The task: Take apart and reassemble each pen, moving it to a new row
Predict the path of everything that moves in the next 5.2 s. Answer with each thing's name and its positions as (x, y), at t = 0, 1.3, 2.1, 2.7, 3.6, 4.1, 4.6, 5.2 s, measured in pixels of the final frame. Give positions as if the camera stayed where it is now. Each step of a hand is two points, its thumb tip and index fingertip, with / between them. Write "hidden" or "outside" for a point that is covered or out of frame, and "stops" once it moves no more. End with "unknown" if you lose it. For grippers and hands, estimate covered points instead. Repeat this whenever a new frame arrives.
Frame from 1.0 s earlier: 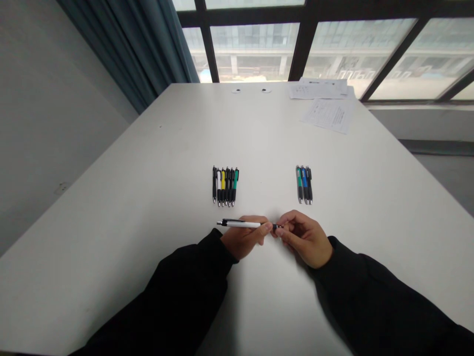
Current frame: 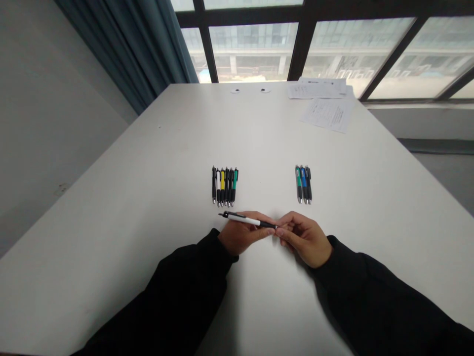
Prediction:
white pen barrel with black grip: (248, 221) (239, 214) (236, 211) (233, 208) (233, 209) (233, 209) (235, 209) (226, 203)
silver cone pen tip: (278, 227) (274, 216) stops
left hand: (274, 231)/(276, 225) (271, 223)/(266, 220) (266, 218)/(260, 216) (262, 214)/(257, 213) (263, 214)/(256, 213) (263, 214)/(256, 213) (265, 216)/(258, 214) (253, 206)/(247, 206)
right hand: (277, 230)/(277, 228) (280, 228)/(277, 215) (283, 229)/(283, 230) (281, 224)/(280, 221) (281, 223)/(280, 224) (281, 222)/(280, 223) (280, 225)/(279, 218) (293, 226)/(292, 227)

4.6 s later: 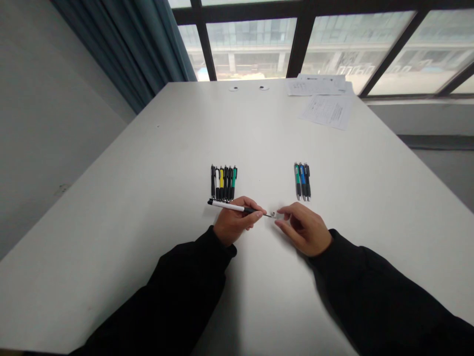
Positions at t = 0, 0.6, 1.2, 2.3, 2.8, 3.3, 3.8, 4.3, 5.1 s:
white pen barrel with black grip: (234, 207) (225, 200) (222, 200) (274, 216) stops
left hand: (263, 213)/(257, 211) (251, 203)/(246, 203) (245, 200)/(241, 200) (260, 220)/(257, 213) (255, 217)/(257, 213) stops
right hand: (279, 222)/(278, 215) (292, 223)/(291, 223) (287, 223)/(288, 222) (297, 226)/(297, 224) (296, 230)/(294, 227) (296, 229)/(295, 225) (297, 229)/(295, 227) (295, 227)/(294, 225) (298, 229)/(294, 223)

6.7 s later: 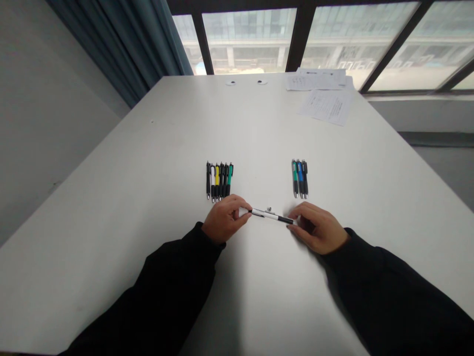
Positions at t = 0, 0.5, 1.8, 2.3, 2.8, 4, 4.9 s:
white pen barrel with black grip: (270, 217) (267, 224) (266, 259) stops
thin black ink refill: (269, 213) (269, 213) (278, 209) (290, 202) (301, 219) (287, 233) (288, 231)
left hand: (248, 214)/(252, 211) (248, 204)/(248, 204) (273, 255)/(276, 250) (272, 251)/(275, 244) (272, 251)/(277, 245) (280, 257)/(281, 251) (280, 256)/(278, 248)
right hand: (293, 226)/(291, 221) (292, 226)/(290, 223) (291, 219)/(293, 222) (308, 213)/(305, 212) (319, 205)/(315, 206) (288, 237)/(280, 223) (289, 228)/(291, 231)

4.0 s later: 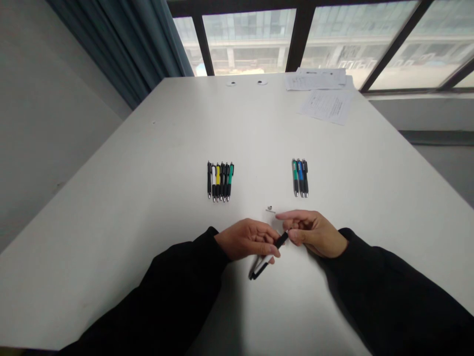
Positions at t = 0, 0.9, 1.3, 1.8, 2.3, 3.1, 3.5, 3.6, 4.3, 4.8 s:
white pen barrel with black grip: (269, 255) (268, 255) (268, 252) (267, 252) (272, 253) (272, 266) (267, 261) stops
small metal pen spring: (270, 211) (270, 211) (270, 211) (270, 211) (270, 211) (267, 214) (282, 220) (290, 213) (287, 220) (288, 221)
thin black ink refill: (288, 231) (289, 229) (288, 225) (287, 228) (280, 220) (274, 230) (279, 225) (279, 222) (282, 225) (283, 226)
left hand: (281, 255)/(282, 250) (281, 255)/(279, 246) (280, 248)/(279, 244) (277, 247)/(282, 245) (273, 248)/(279, 245) (273, 269)/(275, 255) (271, 256)/(278, 245) (271, 254)/(281, 234) stops
right hand: (289, 236)/(280, 222) (289, 227)/(292, 230) (288, 226)/(289, 227) (288, 231)/(284, 230) (276, 217)/(274, 215) (272, 217)/(273, 220) (283, 218)/(287, 217) (290, 214)/(294, 212) (294, 219)/(289, 217) (295, 217)/(292, 217)

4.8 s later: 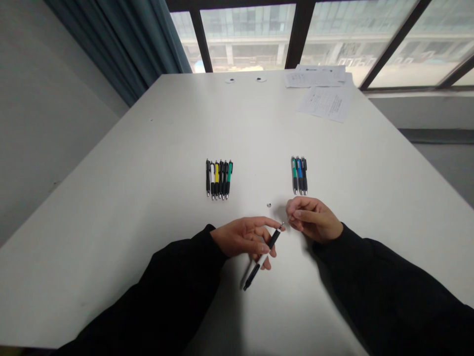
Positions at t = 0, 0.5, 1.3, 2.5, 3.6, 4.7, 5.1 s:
silver cone pen tip: (269, 205) (269, 205) (269, 205) (285, 219) (283, 228) (281, 234) hidden
small metal pen spring: (287, 218) (285, 222) (282, 224) (280, 225) hidden hidden hidden
left hand: (271, 253)/(283, 231) (271, 252)/(283, 231) (271, 252)/(281, 239) (271, 252)/(281, 241) (273, 251)/(279, 245) (273, 253)/(278, 249) (273, 255)/(276, 249)
right hand: (294, 214)/(291, 214) (290, 218)/(287, 218) (283, 229)/(280, 224) (288, 217)/(286, 215) (282, 235)/(281, 231) (282, 233)/(285, 237) (281, 234)/(286, 239)

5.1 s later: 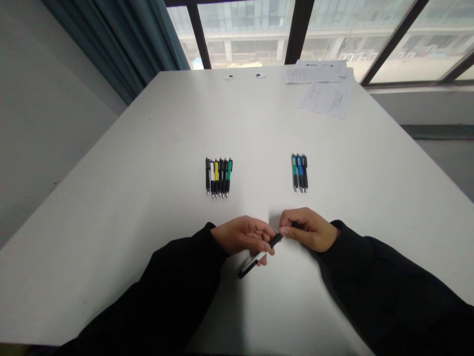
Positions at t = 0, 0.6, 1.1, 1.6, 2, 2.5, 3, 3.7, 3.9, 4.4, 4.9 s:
white pen barrel with black grip: (261, 255) (261, 257) (262, 257) (277, 211) (288, 237) (286, 236) (284, 229) (271, 188) (285, 178) (289, 173) (288, 169)
left hand: (273, 253)/(277, 247) (273, 261)/(277, 247) (274, 258)/(274, 246) (261, 209)/(262, 213) (289, 261)/(287, 250) (294, 262)/(288, 252) (291, 253)/(283, 245) (269, 204)/(263, 199) (270, 205)/(264, 202) (272, 208)/(266, 215) (275, 215)/(268, 220)
right hand: (281, 232)/(287, 237) (280, 234)/(296, 244) (280, 235)/(295, 240) (289, 211)/(289, 208) (298, 195)/(287, 216) (285, 198)/(287, 228) (295, 188)/(283, 218) (279, 208)/(282, 219) (287, 196)/(291, 206) (289, 191)/(293, 201) (287, 188)/(286, 190)

